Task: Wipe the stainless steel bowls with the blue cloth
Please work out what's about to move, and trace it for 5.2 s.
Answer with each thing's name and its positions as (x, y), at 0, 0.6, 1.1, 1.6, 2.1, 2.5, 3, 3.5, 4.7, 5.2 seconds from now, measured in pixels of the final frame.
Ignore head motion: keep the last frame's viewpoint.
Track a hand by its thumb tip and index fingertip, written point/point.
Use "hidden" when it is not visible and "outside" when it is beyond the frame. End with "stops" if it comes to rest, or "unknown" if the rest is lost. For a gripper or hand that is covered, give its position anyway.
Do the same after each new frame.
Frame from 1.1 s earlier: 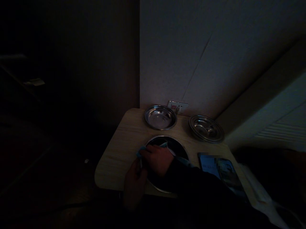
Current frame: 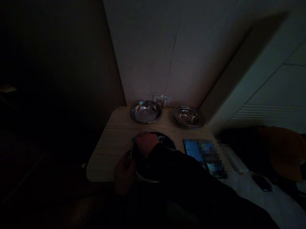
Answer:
blue cloth: (148, 139) (141, 135) (156, 136) (164, 148) (165, 150) (159, 153) (159, 151) (161, 150) (161, 153) (161, 153)
large stainless steel bowl: (154, 156) (153, 158) (150, 152) (149, 154) (150, 157) (150, 155) (148, 153) (149, 152) (149, 154) (148, 158)
left hand: (135, 158)/(134, 150) (134, 157)/(134, 149) (131, 157)/(129, 153) (129, 153)/(136, 158) (131, 153)/(137, 159) (132, 155)/(135, 161) (130, 154)/(133, 161) (131, 154)/(134, 161) (130, 154)/(131, 163) (128, 156)/(131, 165)
right hand: (139, 142)/(138, 144) (142, 139)/(139, 141) (159, 133)/(150, 127) (164, 172)/(156, 167) (156, 167)/(153, 164) (141, 175)/(139, 174) (141, 177)/(143, 180) (141, 175)/(144, 178) (134, 172)/(137, 175) (142, 176)/(142, 181)

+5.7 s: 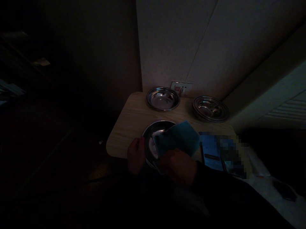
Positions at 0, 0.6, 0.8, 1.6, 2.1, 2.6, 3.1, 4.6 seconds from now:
blue cloth: (177, 139) (175, 138) (176, 139) (173, 138) (176, 136) (172, 134) (176, 137) (176, 132)
large stainless steel bowl: (163, 144) (162, 144) (163, 144) (161, 141) (161, 140) (159, 139) (161, 139) (160, 133)
left hand: (143, 138)/(145, 146) (144, 138)/(145, 143) (144, 138)/(145, 143) (142, 137)/(144, 142) (143, 136)/(144, 142) (142, 136)/(143, 142) (143, 140)/(146, 143) (143, 135)/(141, 133)
right hand: (160, 165)/(162, 170) (176, 158)/(170, 157) (173, 159)/(170, 159) (156, 161)/(158, 164) (165, 163)/(167, 166) (168, 163)/(167, 164) (170, 166)/(164, 164) (163, 160)/(162, 162)

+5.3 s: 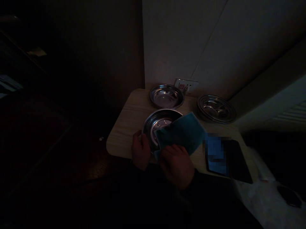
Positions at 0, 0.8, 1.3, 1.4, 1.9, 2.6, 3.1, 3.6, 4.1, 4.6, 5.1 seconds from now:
blue cloth: (180, 134) (179, 135) (179, 127) (180, 126) (181, 129) (181, 129) (182, 130) (182, 131) (183, 129) (183, 133) (184, 128)
right hand: (160, 158)/(160, 159) (155, 155)/(153, 157) (186, 155)/(180, 153) (185, 155)/(180, 155) (174, 157)/(174, 160) (171, 158)/(173, 162) (170, 158)/(172, 161) (169, 157)/(170, 160) (170, 157)/(172, 160) (169, 159)/(169, 160) (175, 158)/(175, 160)

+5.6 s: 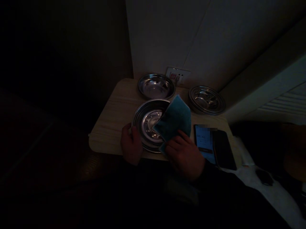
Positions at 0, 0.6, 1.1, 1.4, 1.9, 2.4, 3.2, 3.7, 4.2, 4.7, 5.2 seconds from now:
blue cloth: (174, 121) (176, 127) (174, 123) (175, 125) (174, 124) (175, 122) (176, 129) (175, 128) (174, 127) (172, 131) (173, 131)
left hand: (135, 127)/(133, 125) (135, 128)/(133, 125) (135, 128)/(133, 125) (135, 128)/(133, 125) (134, 128)/(133, 125) (134, 127)/(132, 125) (139, 135)/(138, 132) (140, 126)/(139, 132) (135, 127)/(135, 118) (135, 125)/(135, 120) (135, 125)/(136, 121)
right hand: (165, 152)/(164, 154) (158, 153)/(158, 154) (161, 151)/(162, 153) (161, 153)/(161, 154) (160, 153)/(156, 152) (160, 153)/(154, 150) (163, 156)/(157, 150) (171, 158)/(163, 152) (155, 155)/(154, 155) (150, 149)/(150, 150) (148, 149)/(148, 149)

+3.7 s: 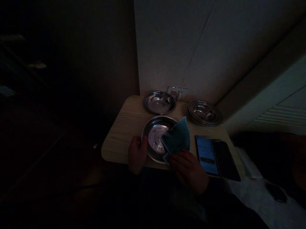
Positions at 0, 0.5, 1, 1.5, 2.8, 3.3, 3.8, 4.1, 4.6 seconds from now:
left hand: (147, 137)/(145, 142) (142, 137)/(142, 129) (142, 136)/(142, 131) stops
right hand: (174, 166)/(167, 160) (160, 163)/(159, 164) (155, 157)/(155, 159) (153, 157)/(154, 158) (155, 157)/(155, 158) (155, 155)/(155, 157) (156, 154)/(155, 156) (153, 154)/(152, 155) (185, 148)/(182, 147)

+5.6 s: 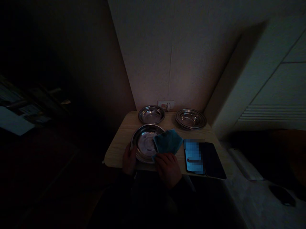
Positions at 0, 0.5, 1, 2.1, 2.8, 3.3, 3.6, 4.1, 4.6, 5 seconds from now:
blue cloth: (168, 143) (169, 143) (169, 143) (165, 139) (163, 144) (163, 142) (159, 146) (160, 147) (160, 143) (163, 139)
large stainless steel bowl: (149, 143) (150, 140) (152, 141) (151, 137) (148, 140) stops
left hand: (135, 144)/(134, 141) (136, 144)/(138, 144) (136, 146)/(138, 143) (134, 144)/(136, 140) (132, 145)/(135, 141) (131, 144)/(133, 141) (130, 144)/(132, 141) stops
right hand: (157, 163)/(153, 159) (156, 164)/(153, 159) (157, 163)/(153, 158) (153, 157)/(151, 156) (147, 160)/(147, 161) (150, 159)/(148, 159) (138, 157)/(139, 158) (141, 159)/(141, 160) (146, 159)/(144, 159) (154, 158)/(150, 157)

